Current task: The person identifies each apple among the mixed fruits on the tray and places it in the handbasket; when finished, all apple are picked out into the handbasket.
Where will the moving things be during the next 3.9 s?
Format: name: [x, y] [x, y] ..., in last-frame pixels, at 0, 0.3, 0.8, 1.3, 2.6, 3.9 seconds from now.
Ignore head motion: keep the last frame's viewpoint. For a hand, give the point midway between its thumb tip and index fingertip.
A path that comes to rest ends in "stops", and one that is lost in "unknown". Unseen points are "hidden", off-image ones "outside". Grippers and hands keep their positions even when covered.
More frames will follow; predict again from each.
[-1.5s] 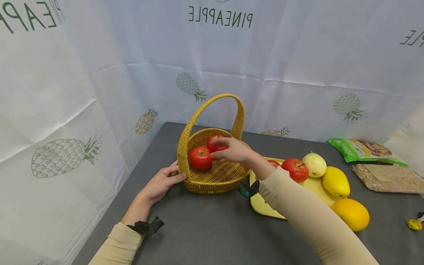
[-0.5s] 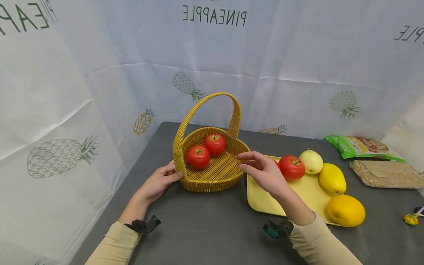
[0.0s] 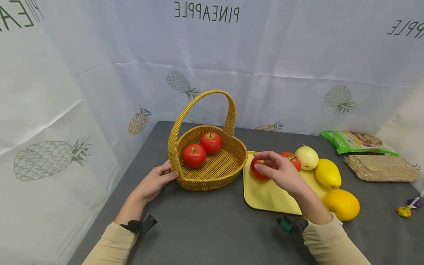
right hand: [256, 163] [263, 159] [270, 158] [263, 160] [260, 171] [260, 170]

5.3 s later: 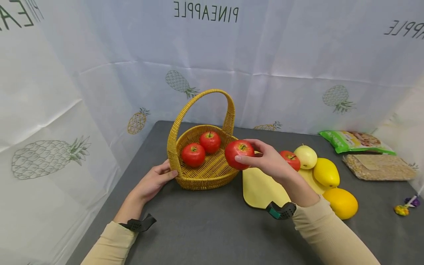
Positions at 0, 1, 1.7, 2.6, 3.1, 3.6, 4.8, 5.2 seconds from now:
red apple: [239, 155] [224, 157] [217, 161] [211, 165] [208, 167] [202, 168] stops
right hand: [240, 151] [224, 153] [217, 157] [209, 163] [207, 165] [200, 165] [208, 162] [220, 160]

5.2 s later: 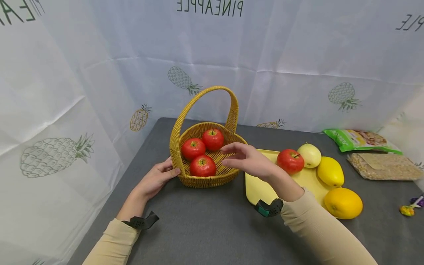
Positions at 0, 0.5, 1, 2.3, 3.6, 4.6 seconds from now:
red apple: [290, 161] [290, 161] [290, 161] [290, 161] [282, 161] [280, 161]
right hand: [223, 158] [246, 158] [256, 155] [285, 146] [294, 148] [284, 153]

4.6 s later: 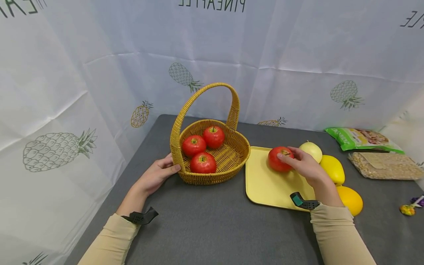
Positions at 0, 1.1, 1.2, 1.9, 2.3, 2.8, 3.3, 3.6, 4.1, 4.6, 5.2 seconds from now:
red apple: [281, 159] [265, 160] [265, 160] [261, 150] [254, 149] [243, 151] [233, 153] [229, 154] [227, 156] stops
right hand: [285, 151] [270, 154] [269, 154] [263, 144] [254, 145] [242, 146] [232, 148] [227, 150] [224, 151] [224, 151] [224, 155]

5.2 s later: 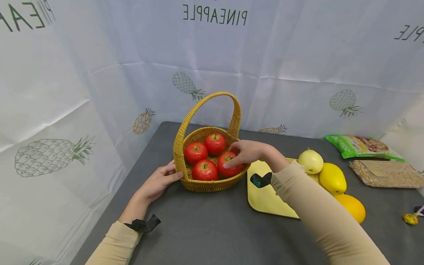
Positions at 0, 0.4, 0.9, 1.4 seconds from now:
right hand: [226, 161] [226, 161] [229, 159] [256, 166]

